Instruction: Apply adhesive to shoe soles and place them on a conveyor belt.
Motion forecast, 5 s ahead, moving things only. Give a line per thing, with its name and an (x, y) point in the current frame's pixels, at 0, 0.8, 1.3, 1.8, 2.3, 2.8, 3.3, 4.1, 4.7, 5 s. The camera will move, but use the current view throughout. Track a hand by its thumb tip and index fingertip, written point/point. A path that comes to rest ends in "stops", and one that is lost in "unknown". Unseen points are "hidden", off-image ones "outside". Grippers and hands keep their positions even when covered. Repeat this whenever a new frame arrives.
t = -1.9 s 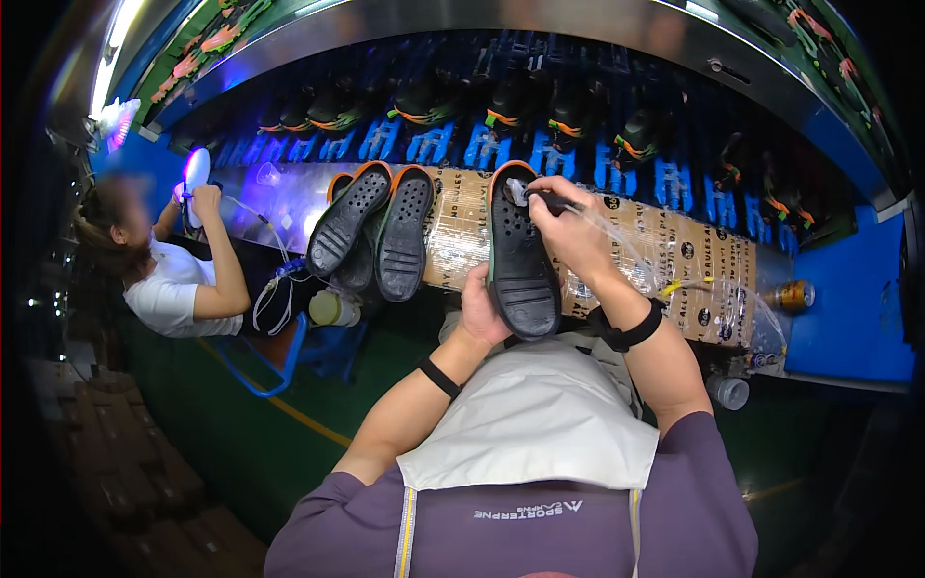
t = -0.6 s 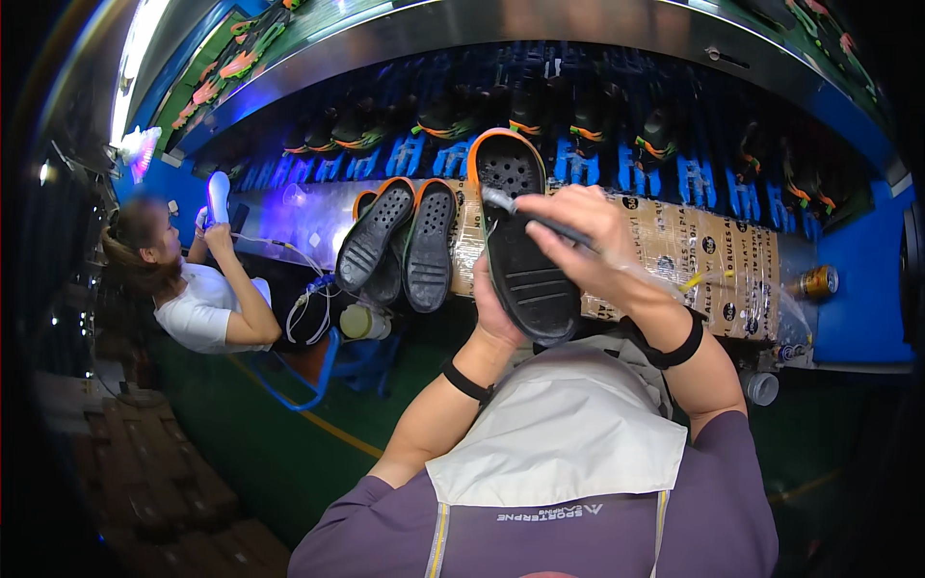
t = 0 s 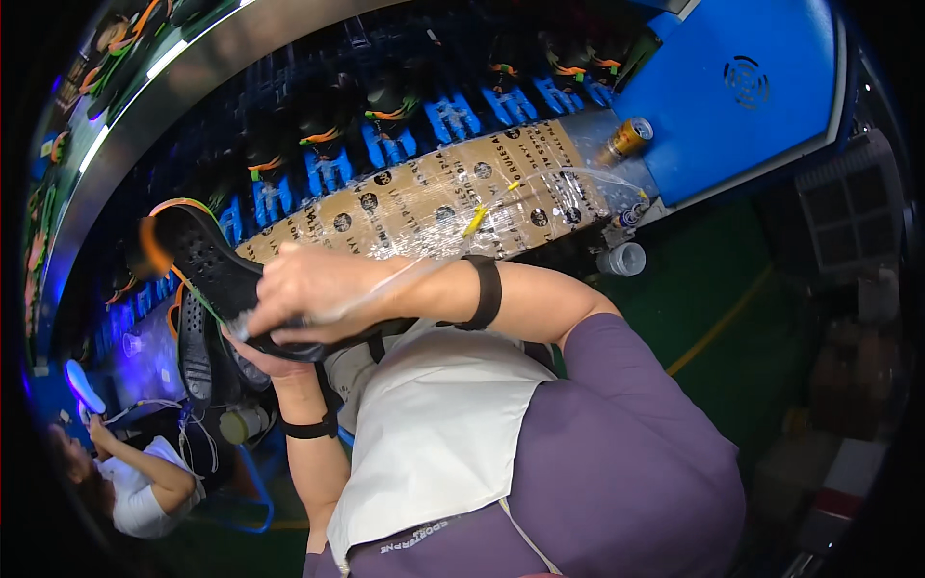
glue brush with feed tube: (282, 322) (309, 323) (343, 331) (357, 326) (311, 153) (321, 269) (339, 198) (378, 241) (369, 251) (359, 235)
black sole with orange and green trim: (224, 282) (204, 257) (275, 202) (313, 219) (310, 243) (297, 248) (311, 252) (287, 258) (295, 259) (302, 258)
left hand: (222, 326)/(250, 276) (167, 324)/(233, 236) (198, 260)/(249, 225) (236, 234)/(275, 223) (258, 266)/(309, 232) (255, 276)/(295, 240) (274, 292)/(303, 254) (256, 296)/(281, 257) (252, 296)/(282, 254) (252, 291)/(288, 250)
right hand: (285, 345)/(258, 341) (330, 360)/(296, 354) (362, 353)/(319, 350) (368, 334)/(326, 337) (306, 189)/(285, 164) (331, 289)/(300, 271) (326, 209)/(319, 199) (372, 253)/(361, 246) (365, 258)/(354, 254) (350, 241)/(341, 237)

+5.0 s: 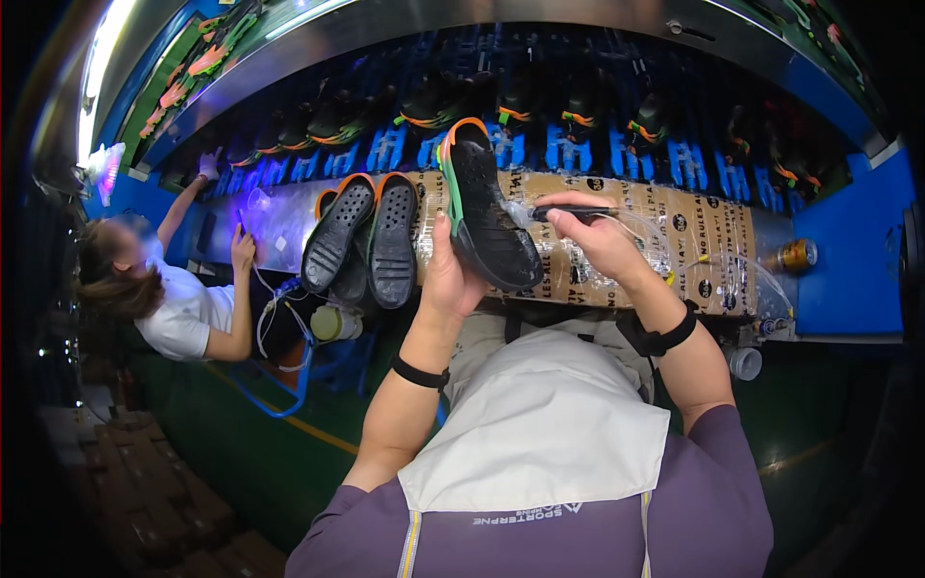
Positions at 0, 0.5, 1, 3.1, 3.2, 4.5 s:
glue brush with feed tube: (561, 214) (601, 206) (597, 216) (593, 211) (590, 209) (502, 184)
black sole with orange and green trim: (487, 207) (463, 221) (378, 122) (322, 245) stops
black sole with orange and green trim: hidden hidden (193, 32) (239, 54) (235, 59) (476, 236)
left hand: (436, 211)/(484, 193) (422, 233)/(479, 210) (298, 157)/(410, 117) (225, 42)/(219, 63) (224, 51)/(216, 72) (429, 216)/(492, 196)
right hand: (553, 215)/(542, 207) (593, 209)/(594, 188) (592, 218)/(591, 197) (592, 216)/(593, 195) (591, 215)/(591, 194) (490, 188)/(483, 178)

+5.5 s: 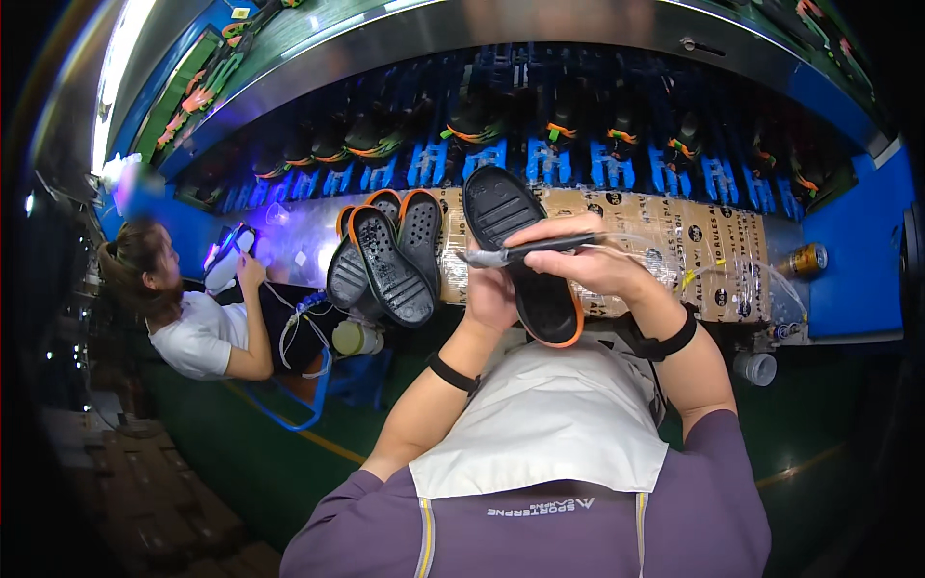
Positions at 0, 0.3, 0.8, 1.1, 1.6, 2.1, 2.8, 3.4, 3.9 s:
glue brush with feed tube: (532, 249) (543, 245) (516, 297) (522, 309) (538, 270) (543, 259) (598, 226) (570, 229) (529, 260)
black sole with orange and green trim: (522, 256) (513, 248) (452, 210) (429, 194) (457, 149) (553, 173) (462, 183) (516, 271) (515, 240)
left hand: (464, 237)/(527, 219) (453, 230)/(516, 209) (402, 203)/(478, 179) (369, 189)/(453, 154) (366, 133)/(476, 105) (542, 113)/(565, 164) (399, 175)/(459, 149) (475, 268)/(534, 265) (482, 252)/(530, 241)
right hand: (530, 251)/(516, 234) (536, 262)/(521, 240) (511, 303)/(491, 279) (517, 307)/(495, 285) (529, 282)/(504, 259) (535, 284)/(510, 261) (591, 239)/(579, 219) (556, 232)/(554, 227) (521, 262)/(520, 248)

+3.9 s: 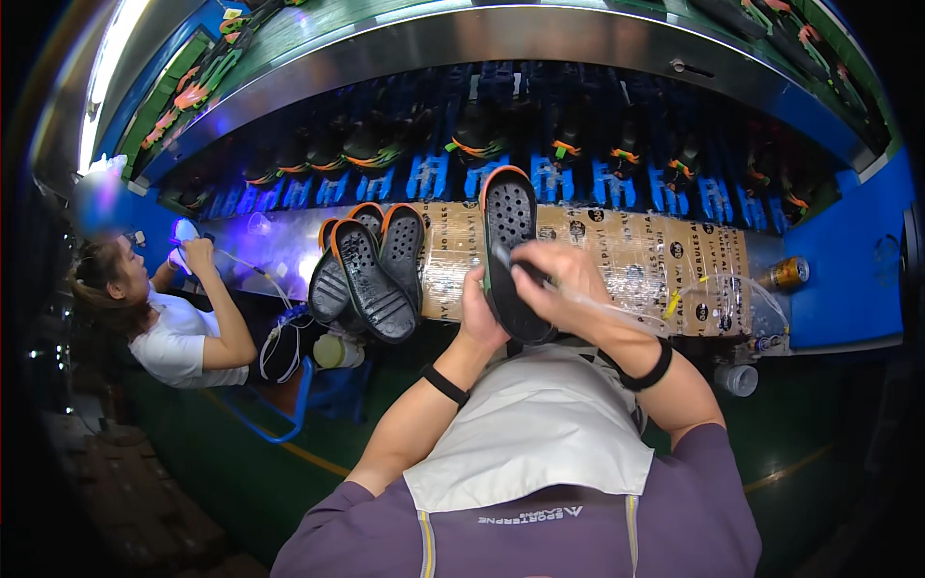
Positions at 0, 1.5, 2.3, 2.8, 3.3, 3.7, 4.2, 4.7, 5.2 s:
glue brush with feed tube: (532, 272) (511, 307) (527, 310) (539, 288) (554, 285) (598, 193) (553, 256) (573, 237) (596, 234)
black sole with orange and green trim: (513, 254) (469, 221) (441, 170) (510, 170) (537, 204) (514, 223) (497, 227) (487, 221) (477, 231)
left hand: (478, 265)/(528, 255) (431, 243)/(492, 221) (373, 197)/(486, 168) (442, 160)/(513, 166) (488, 166)/(520, 181) (470, 200)/(529, 211) (456, 223)/(504, 218) (459, 227)/(491, 216) (434, 228)/(485, 220)
right hand: (524, 274)/(522, 259) (501, 309)/(480, 289) (526, 321)/(502, 300) (538, 317)/(517, 292) (553, 311)/(528, 291) (575, 216)/(573, 189) (548, 274)/(531, 256) (562, 245)/(555, 232) (590, 238)/(588, 223)

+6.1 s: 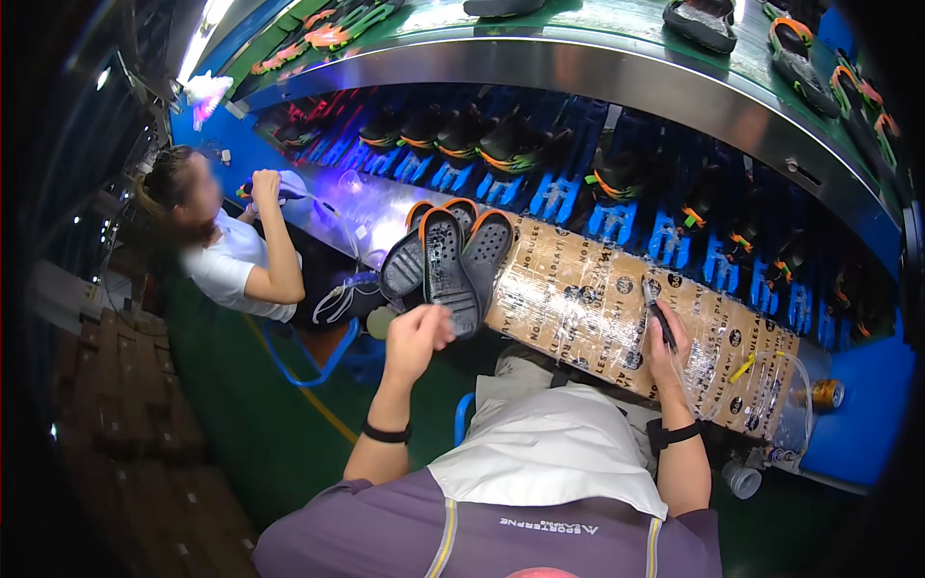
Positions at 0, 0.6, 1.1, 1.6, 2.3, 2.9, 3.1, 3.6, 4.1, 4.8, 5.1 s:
glue brush with feed tube: (659, 315) (657, 320) (656, 317) (655, 314) (660, 316) (657, 317) (657, 313) (675, 308) (624, 285) (566, 316) (582, 245)
black sole with orange and green trim: (448, 272) (442, 277) (425, 235) outside outside outside stops
black sole with orange and green trim: hidden (350, 24) (350, 24) (350, 24) (350, 24) (365, 31) (358, 39) (390, 156) (517, 271) (530, 277) (548, 294)
left hand: (439, 306)/(452, 313) (440, 329)/(442, 338) (375, 281)/(397, 287) (338, 30)/(372, 38) outside/(405, 8) (358, 26)/(353, 34) (355, 38)/(343, 50) (402, 147)/(425, 135) (463, 258)/(531, 244) (491, 253)/(542, 243) (502, 258)/(560, 248)
right hand: (655, 321)/(660, 304) (653, 323)/(657, 306) (653, 321)/(657, 304) (650, 321)/(655, 303) (655, 322)/(661, 304) (652, 320)/(658, 302) (653, 318)/(659, 300) (667, 310)/(666, 297) (615, 286)/(609, 271) (560, 321)/(557, 300) (569, 260)/(564, 236)

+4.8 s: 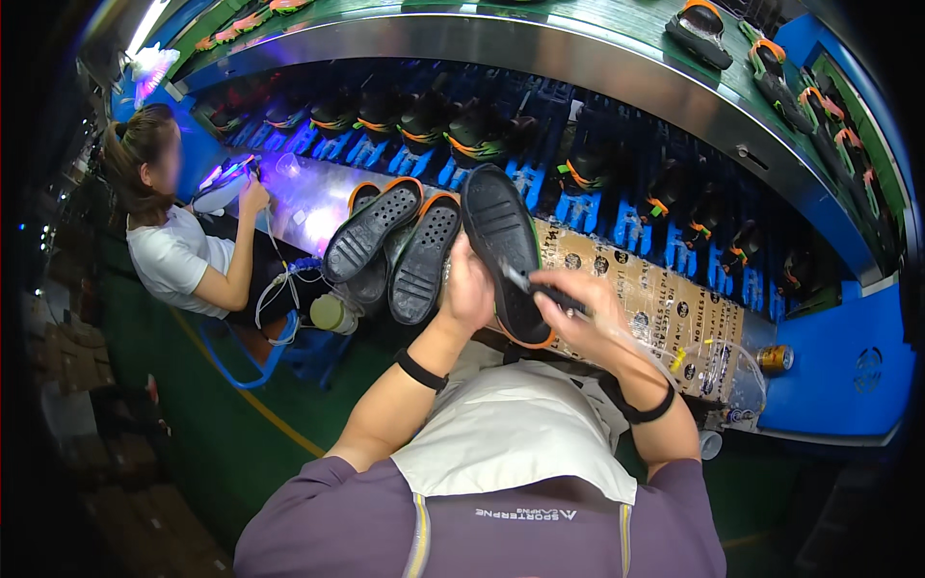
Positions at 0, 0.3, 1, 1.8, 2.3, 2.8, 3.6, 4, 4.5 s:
glue brush with feed tube: (549, 292) (568, 224) (546, 253) (539, 278) (563, 265) (561, 284) (528, 304) (542, 280) (553, 287)
black sole with orange and green trim: (507, 256) (530, 272) (517, 257) (471, 172) (538, 163) (579, 212) (464, 174) (526, 177) (573, 226)
left hand: (465, 232)/(515, 222) (478, 236)/(534, 228) (457, 221)/(514, 211) (395, 156)/(497, 149) (478, 105)/(551, 116) (600, 160)/(590, 207) (398, 151)/(493, 145) (460, 123)/(546, 138) (599, 185)/(581, 224)
right hand: (544, 297)/(540, 277) (556, 237)/(551, 215) (541, 275)/(532, 251) (525, 301)/(513, 274) (549, 290)/(536, 265) (552, 293)/(533, 266) (508, 307)/(502, 279) (527, 288)/(526, 266) (538, 299)/(527, 277)

